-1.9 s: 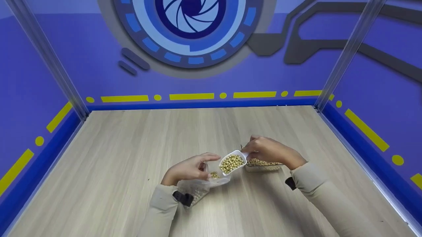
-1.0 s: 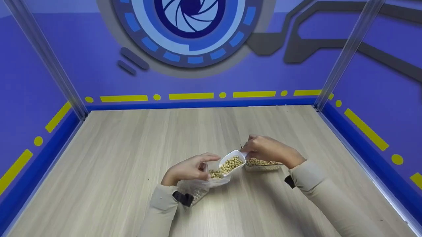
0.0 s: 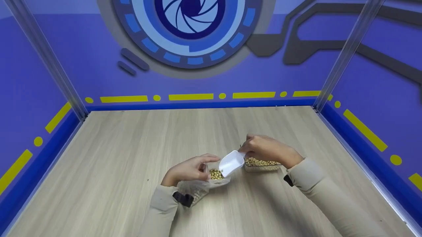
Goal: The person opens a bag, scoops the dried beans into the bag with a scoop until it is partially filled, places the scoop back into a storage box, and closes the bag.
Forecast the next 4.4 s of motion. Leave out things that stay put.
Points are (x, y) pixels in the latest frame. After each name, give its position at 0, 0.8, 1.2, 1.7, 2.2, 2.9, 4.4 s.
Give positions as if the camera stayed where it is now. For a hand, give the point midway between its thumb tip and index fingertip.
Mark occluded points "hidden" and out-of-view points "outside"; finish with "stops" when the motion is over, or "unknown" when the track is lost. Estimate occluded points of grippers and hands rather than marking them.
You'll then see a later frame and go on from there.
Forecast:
white plastic scoop: (233, 162) (237, 157) (254, 149) (272, 145) (276, 148) (273, 155) (267, 156)
right hand: (245, 158) (250, 153) (268, 147) (284, 143) (285, 144) (284, 151) (280, 157)

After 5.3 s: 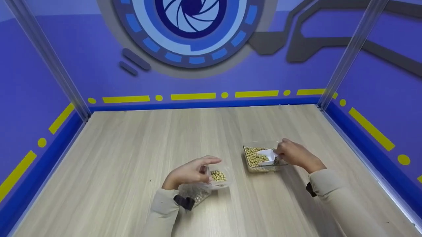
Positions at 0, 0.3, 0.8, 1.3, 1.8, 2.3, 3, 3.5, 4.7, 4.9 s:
right hand: (281, 160) (278, 160) (276, 159) (274, 157) (271, 154) (271, 153) (272, 153) stops

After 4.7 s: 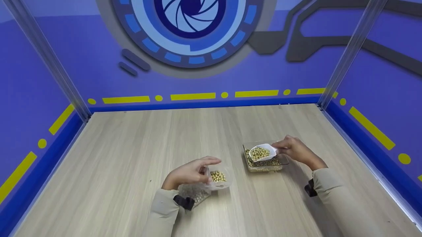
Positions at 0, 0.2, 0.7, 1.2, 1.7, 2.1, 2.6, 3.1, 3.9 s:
white plastic scoop: (263, 153) (263, 152) (262, 151) (258, 149) (248, 154) (241, 158) (234, 164) stops
right hand: (275, 151) (275, 152) (275, 151) (270, 149) (261, 152) (254, 157) (246, 162) stops

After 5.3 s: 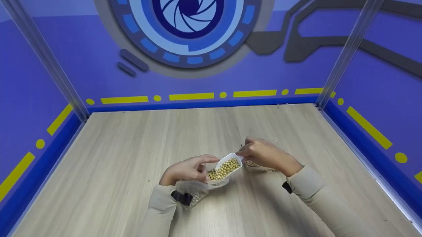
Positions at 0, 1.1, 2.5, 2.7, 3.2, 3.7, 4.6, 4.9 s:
white plastic scoop: (229, 165) (229, 158) (258, 144) (265, 143) (273, 144) (275, 144) (271, 146) (270, 147)
right hand: (242, 159) (240, 152) (271, 141) (278, 141) (285, 142) (286, 140) (279, 141) (280, 144)

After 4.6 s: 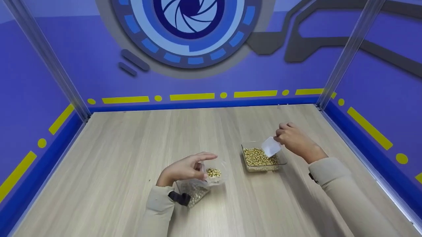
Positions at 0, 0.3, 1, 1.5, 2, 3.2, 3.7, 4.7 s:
white plastic scoop: (271, 146) (270, 147) (267, 151) (265, 153) (263, 154) (259, 155) stops
right hand: (280, 142) (280, 144) (278, 150) (276, 153) (274, 154) (272, 157) (275, 157) (271, 155)

